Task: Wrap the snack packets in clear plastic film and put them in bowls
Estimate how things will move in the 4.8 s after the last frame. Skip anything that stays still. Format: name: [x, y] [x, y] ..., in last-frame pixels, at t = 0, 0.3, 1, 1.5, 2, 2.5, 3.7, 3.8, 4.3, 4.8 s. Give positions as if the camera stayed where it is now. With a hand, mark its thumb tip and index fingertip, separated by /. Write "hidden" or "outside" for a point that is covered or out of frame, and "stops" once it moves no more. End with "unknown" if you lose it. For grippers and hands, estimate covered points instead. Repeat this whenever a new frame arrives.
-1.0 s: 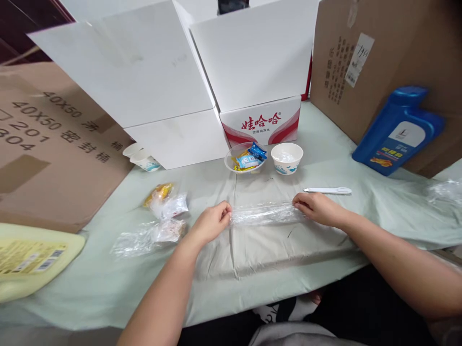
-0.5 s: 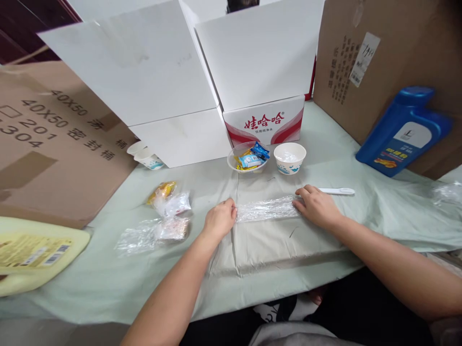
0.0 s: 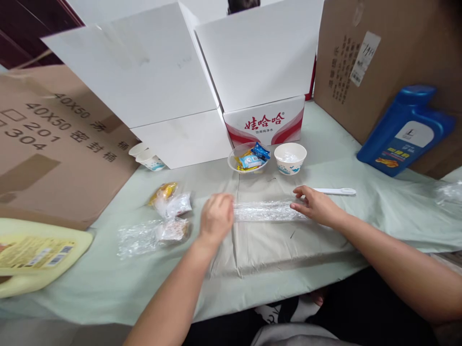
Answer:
clear plastic film strip: [264, 211] [263, 210] [281, 228] [280, 229] [275, 227] [270, 221] [276, 231] [280, 228] [282, 228] [270, 232]
left hand: [232, 204]/[236, 199] [269, 245]/[266, 213] [289, 282]/[303, 248] [289, 278]/[295, 241] [285, 272]/[289, 242] [273, 259]/[281, 241] [267, 240]/[276, 241] [268, 242]/[276, 241] [271, 241]/[278, 238] [256, 226]/[255, 227]
right hand: [292, 205]/[293, 195] [297, 203]/[292, 201] [310, 231]/[288, 237] [279, 220]/[267, 214] [276, 230]/[265, 216] [278, 237]/[263, 226] [280, 237]/[273, 234] [280, 219]/[276, 216] [281, 214]/[279, 211] [275, 241]/[264, 230]

